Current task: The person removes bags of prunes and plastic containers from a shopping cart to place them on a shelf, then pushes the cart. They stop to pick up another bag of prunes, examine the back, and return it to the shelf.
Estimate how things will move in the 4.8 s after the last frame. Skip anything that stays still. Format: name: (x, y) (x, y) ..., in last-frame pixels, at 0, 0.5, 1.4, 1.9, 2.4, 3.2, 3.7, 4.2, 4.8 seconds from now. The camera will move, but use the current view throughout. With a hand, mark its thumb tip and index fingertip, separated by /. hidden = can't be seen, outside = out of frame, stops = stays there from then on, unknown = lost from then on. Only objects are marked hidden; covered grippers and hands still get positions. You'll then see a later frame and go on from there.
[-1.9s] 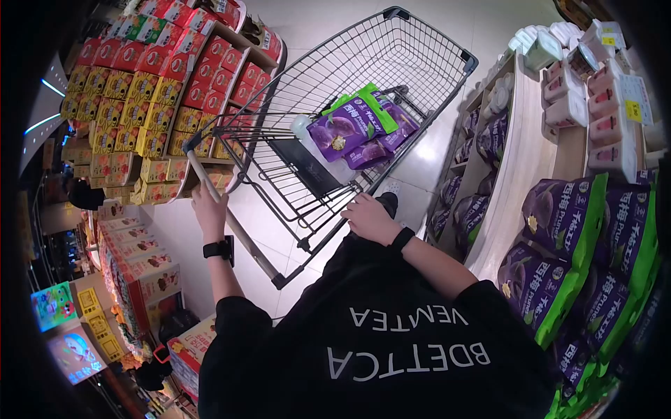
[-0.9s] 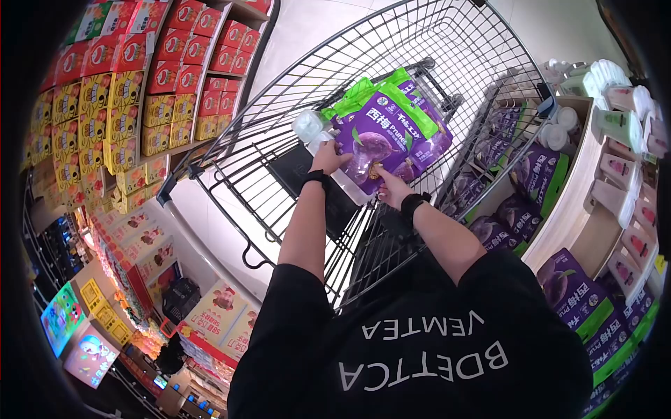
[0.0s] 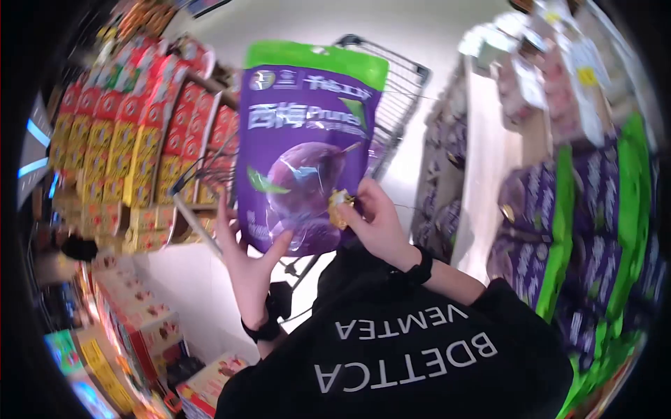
purple and green prune bag: (307, 147) (497, 191) (524, 202) (519, 192) stops
purple and green prune bag: hidden hidden (356, 163) (337, 164) (326, 164) (330, 160) (300, 136) (413, 136) (514, 300)
left hand: (288, 237)/(226, 195) (442, 231)/(439, 182) (498, 185)/(514, 167) (339, 14)/(346, 7) (308, 144)/(305, 149) (325, 158)/(319, 164) (290, 133)/(290, 133) (371, 145)/(378, 141) (502, 282)/(516, 272)
right hand: (339, 206)/(348, 198) (483, 275)/(490, 280) (489, 226)/(506, 229) (397, 159)/(402, 165) (328, 174)/(333, 172) (334, 171)/(344, 161) (317, 121)/(333, 117) (435, 186)/(446, 163) (492, 319)/(504, 315)

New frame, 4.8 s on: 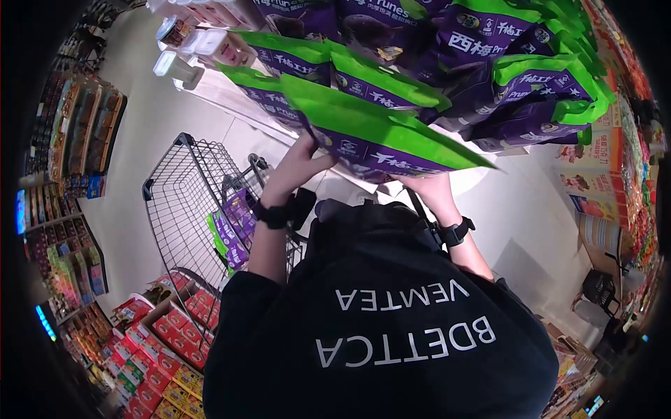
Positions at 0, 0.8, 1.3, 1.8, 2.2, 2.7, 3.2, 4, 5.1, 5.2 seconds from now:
purple and green prune bag: (383, 138) (375, 126) (365, 138) stops
purple and green prune bag: (237, 213) (237, 213) (237, 213) (233, 220) (230, 226) (256, 215) (235, 225) (167, 211) (444, 217) (440, 205)
left hand: (335, 159)/(338, 132) (340, 133)/(329, 117) (241, 172)/(241, 161) (165, 253)/(168, 244) (204, 260)/(209, 254) (233, 231)/(237, 234) (210, 236)/(217, 235) (177, 267)/(165, 252) (422, 222)/(426, 204) (420, 214)/(420, 197)
right hand: (396, 174)/(401, 155) (375, 161)/(380, 151) (356, 204)/(369, 204) (176, 233)/(182, 236) (187, 239)/(196, 235) (226, 215)/(229, 202) (201, 227)/(209, 218) (168, 246)/(160, 212) (454, 226)/(459, 211) (450, 217)/(455, 201)

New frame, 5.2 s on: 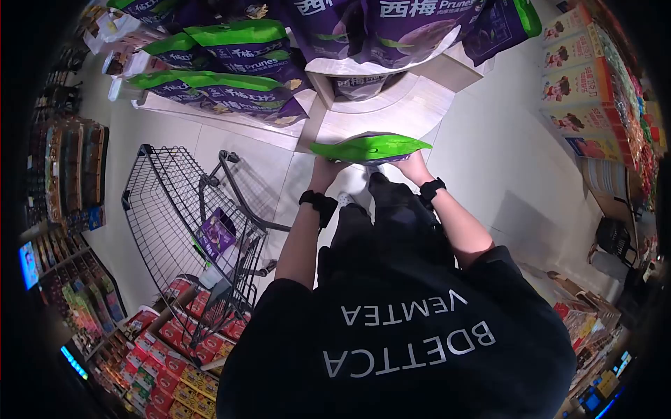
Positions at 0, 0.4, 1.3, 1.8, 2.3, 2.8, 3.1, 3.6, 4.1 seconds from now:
purple and green prune bag: (371, 149) (363, 129) (353, 123) stops
purple and green prune bag: (215, 235) (215, 235) (215, 235) (215, 235) (215, 239) (224, 234) (216, 235) (171, 248) (127, 262)
left hand: (350, 163)/(346, 145) (340, 131)/(339, 124) (186, 194)/(189, 183) (140, 293)/(140, 286) (210, 242)/(221, 244) (218, 234)/(232, 240) (205, 234)/(215, 245) (163, 251)/(168, 251) (136, 289)/(134, 281)
right hand: (385, 159)/(387, 141) (380, 136)/(375, 120) (256, 192)/(257, 194) (140, 262)/(145, 261) (202, 235)/(206, 222) (212, 232)/(218, 214) (210, 228)/(219, 216) (155, 242)/(162, 234) (119, 267)/(117, 256)

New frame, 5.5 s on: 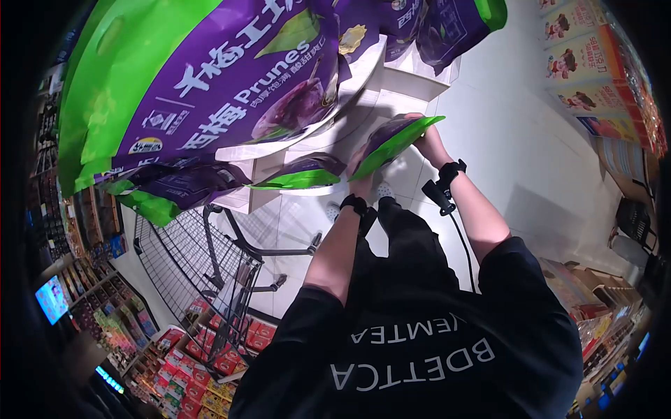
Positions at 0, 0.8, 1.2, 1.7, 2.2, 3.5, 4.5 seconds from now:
wire shopping cart: (199, 272) (199, 272) (199, 272) (198, 287) (185, 281) (127, 276) (130, 249)
purple and green prune bag: (393, 145) (393, 116) (393, 116) (393, 116) (393, 116) hidden hidden
lidded plastic container with pink label: (233, 287) (233, 287) (233, 287) (233, 287) (233, 287) (233, 287) (218, 199)
left hand: (375, 160)/(371, 149) (368, 207)/(368, 199) (277, 352)/(271, 352) (236, 374)/(232, 374) (215, 353)/(212, 355) (132, 318)/(133, 317) (155, 232)/(160, 231)
right hand: (404, 136)/(403, 121) (406, 154)/(408, 151) (275, 324)/(268, 320) (256, 370)/(248, 365) (216, 346)/(213, 343) (115, 293)/(116, 287) (147, 233)/(152, 224)

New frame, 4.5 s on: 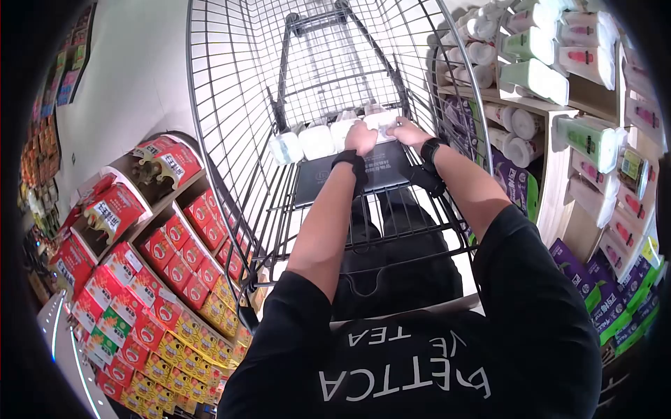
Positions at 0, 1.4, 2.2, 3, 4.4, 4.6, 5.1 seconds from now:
lidded plastic container with pink label: (382, 125) (387, 86) outside outside (593, 256) (590, 242) (592, 237)
left hand: (373, 132)/(367, 128) (378, 97)/(369, 73) outside outside (586, 253)/(591, 243) (581, 237)/(585, 228) (586, 239)/(587, 222)
right hand: (385, 135)/(390, 121) (392, 98)/(404, 77) outside/(561, 396) outside/(543, 413) (586, 262)/(596, 259) (585, 249)/(595, 246) (583, 237)/(595, 239)

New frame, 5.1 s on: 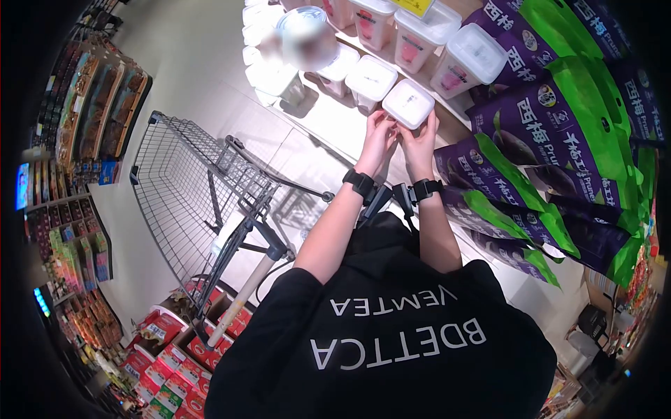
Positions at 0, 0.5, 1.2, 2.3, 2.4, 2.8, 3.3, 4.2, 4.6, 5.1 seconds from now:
lidded plastic container with pink label: hidden hidden (129, 339) (233, 209) (235, 205) (217, 200) (157, 199) (143, 363) (165, 387) (270, 346)
left hand: (390, 122)/(383, 110) (337, 202)/(349, 184) (86, 325)/(86, 327) (233, 220)/(233, 214) (237, 217)/(234, 210) (213, 212)/(214, 206) (167, 215)/(150, 201) (147, 372)/(130, 354) (170, 392)/(146, 373) (270, 359)/(221, 328)
right hand: (397, 125)/(428, 104) (398, 133)/(425, 122) (111, 253)/(116, 256) (220, 216)/(225, 207) (218, 214)/(225, 204) (211, 206)/(220, 190) (156, 196)/(163, 187) (147, 344)/(145, 332) (171, 370)/(165, 370) (290, 359)/(275, 316)

